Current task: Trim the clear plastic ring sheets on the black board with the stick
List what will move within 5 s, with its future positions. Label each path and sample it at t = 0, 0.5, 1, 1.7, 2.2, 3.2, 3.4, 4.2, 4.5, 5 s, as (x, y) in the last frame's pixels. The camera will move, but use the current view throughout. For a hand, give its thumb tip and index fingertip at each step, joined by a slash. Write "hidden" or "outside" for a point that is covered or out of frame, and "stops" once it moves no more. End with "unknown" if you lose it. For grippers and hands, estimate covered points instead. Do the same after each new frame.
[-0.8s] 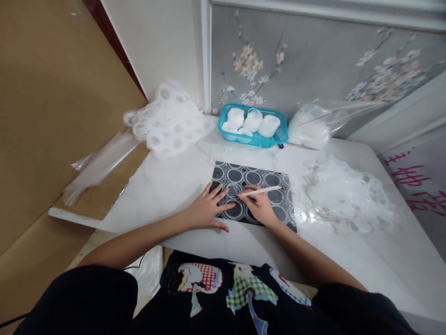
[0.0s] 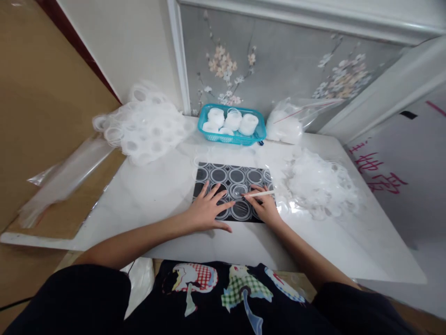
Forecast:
white stick-shaped craft knife: (260, 194) (254, 206) (284, 193) (302, 191) (287, 204) (310, 210) (323, 211) (291, 217) (294, 216) (308, 206)
left hand: (231, 232)/(233, 202) (233, 235)/(238, 204) (251, 225)/(256, 202) (269, 226)/(273, 197) (265, 223)/(272, 199) (268, 239)/(274, 213) (259, 240)/(267, 215) (251, 237)/(259, 216) stops
right hand: (247, 195)/(243, 199) (251, 188)/(246, 189) (261, 194)/(257, 198) (279, 192)/(274, 194) (282, 190)/(275, 190) (307, 196)/(299, 195) (304, 194)/(297, 193) (267, 212)/(260, 214) (268, 211)/(262, 214) (295, 197)/(286, 192)

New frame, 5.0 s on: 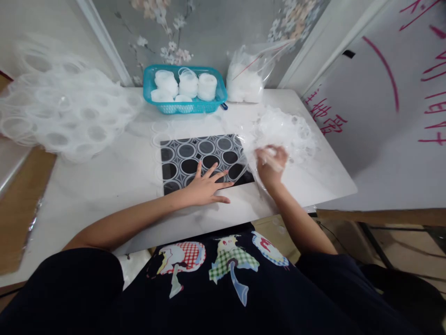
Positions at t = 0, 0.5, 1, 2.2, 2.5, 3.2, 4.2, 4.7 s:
white stick-shaped craft knife: (272, 162) (235, 180) (252, 148) (233, 176) (234, 176) (234, 180) (213, 179) (226, 162)
left hand: (230, 203)/(234, 184) (212, 213)/(218, 190) (213, 215)/(216, 190) (207, 199)/(216, 190) (208, 199)/(215, 190) (208, 198)/(215, 190) (201, 219)/(200, 204) (202, 220)/(199, 206)
right hand: (261, 156)/(252, 155) (220, 185)/(216, 185) (236, 155)/(228, 156) (220, 182)/(217, 182) (220, 183)/(217, 183) (220, 185)/(217, 186) (195, 191)/(192, 192) (208, 167)/(201, 168)

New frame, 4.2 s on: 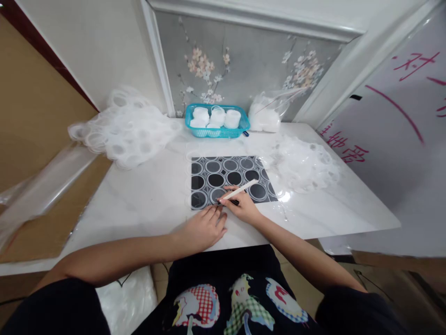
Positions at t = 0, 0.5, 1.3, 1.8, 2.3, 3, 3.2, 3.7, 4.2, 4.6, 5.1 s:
white stick-shaped craft knife: (238, 190) (252, 174) (223, 190) (225, 212) (288, 155) (212, 172) (215, 173) (215, 178) (244, 152) (235, 176) (236, 178)
left hand: (225, 230)/(224, 215) (226, 232)/(223, 217) (223, 237)/(221, 219) (225, 240)/(218, 223) (218, 233)/(212, 221) (189, 195)/(192, 197) (189, 201)/(195, 202) (191, 204)/(196, 204) (185, 202)/(194, 205) (201, 205)/(210, 196) (203, 206)/(211, 196)
right hand: (221, 200)/(218, 201) (236, 178)/(228, 179) (206, 205)/(203, 208) (210, 198)/(204, 202) (287, 163)/(286, 165) (196, 184)/(196, 188) (198, 185)/(198, 189) (198, 188)/(196, 191) (225, 153)/(219, 151) (216, 184)/(215, 189) (219, 184)/(215, 187)

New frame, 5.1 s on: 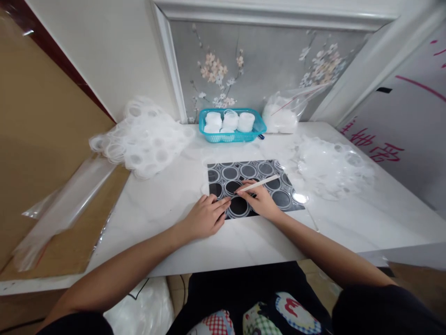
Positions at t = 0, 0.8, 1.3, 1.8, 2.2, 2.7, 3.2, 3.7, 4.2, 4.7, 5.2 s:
white stick-shaped craft knife: (258, 183) (280, 183) (278, 185) (258, 192) (271, 189) (288, 185) (289, 177) (295, 177) (298, 178) (288, 189) (325, 180)
left hand: (224, 215)/(231, 203) (238, 216)/(242, 203) (251, 212)/(250, 196) (249, 211)/(251, 196) (260, 208)/(257, 197) (274, 212)/(269, 195) (276, 206)/(267, 198) (286, 199)/(280, 187) (283, 198)/(280, 186) (284, 199)/(279, 189) (283, 199)/(285, 189)
right hand: (239, 191)/(235, 194) (261, 189)/(256, 191) (258, 188)/(253, 191) (264, 180)/(256, 180) unknown

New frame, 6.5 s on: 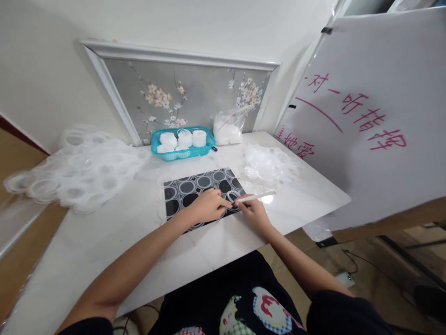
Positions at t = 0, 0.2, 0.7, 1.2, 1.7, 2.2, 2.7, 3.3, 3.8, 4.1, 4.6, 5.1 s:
white stick-shaped craft knife: (255, 196) (254, 201) (253, 205) (256, 203) (280, 167) (239, 206) (236, 219) (222, 212) (222, 212) (219, 244) (202, 204) (201, 209)
bunch of clear plastic rings: (233, 195) (233, 200) (233, 200) (233, 200) (233, 200) (217, 207) (220, 208) (200, 218) (201, 219) (201, 219) (179, 229) (181, 229)
left hand: (225, 206)/(232, 210) (217, 216)/(228, 213) (223, 219)/(234, 215) (224, 219)/(234, 215) (217, 216)/(232, 212) (212, 230)/(219, 224) (211, 231)/(220, 225) (201, 246)/(207, 234) (200, 247)/(207, 236) (202, 251)/(206, 240) (194, 255)/(203, 238) (193, 259)/(203, 239)
right hand: (237, 200)/(234, 206) (236, 207)/(233, 212) (237, 208)/(232, 210) (237, 206)/(233, 209) (262, 165)/(255, 166) (222, 213)/(220, 219) (222, 221)/(216, 223) (205, 223)/(203, 227) (206, 224)/(204, 227) (209, 230)/(202, 235) (188, 224)/(186, 228) (190, 229)/(187, 232)

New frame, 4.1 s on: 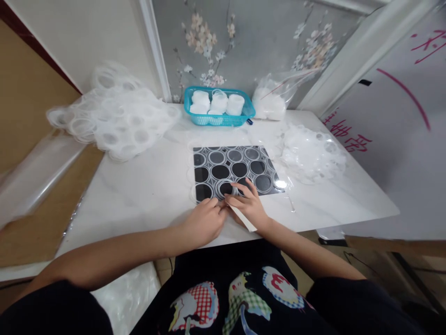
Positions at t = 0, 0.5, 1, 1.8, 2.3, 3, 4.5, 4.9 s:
white stick-shaped craft knife: (242, 217) (232, 175) (229, 180) (243, 144) (285, 118) hidden hidden (265, 139)
bunch of clear plastic rings: (225, 189) (204, 194) (204, 194) (216, 159) (243, 156) (229, 139) (277, 161) (289, 146)
left hand: (222, 218)/(226, 209) (215, 220)/(224, 207) (212, 223)/(222, 208) (212, 220)/(213, 219) (244, 159)/(238, 164) (244, 117)/(220, 136) (300, 176)/(278, 169) (291, 180)/(269, 191)
right hand: (231, 201)/(224, 204) (213, 191)/(210, 194) (213, 196)/(210, 198) (218, 148)/(217, 153) (255, 133)/(253, 138) (240, 166)/(244, 167) (254, 197)/(249, 121) (292, 144)/(276, 109)

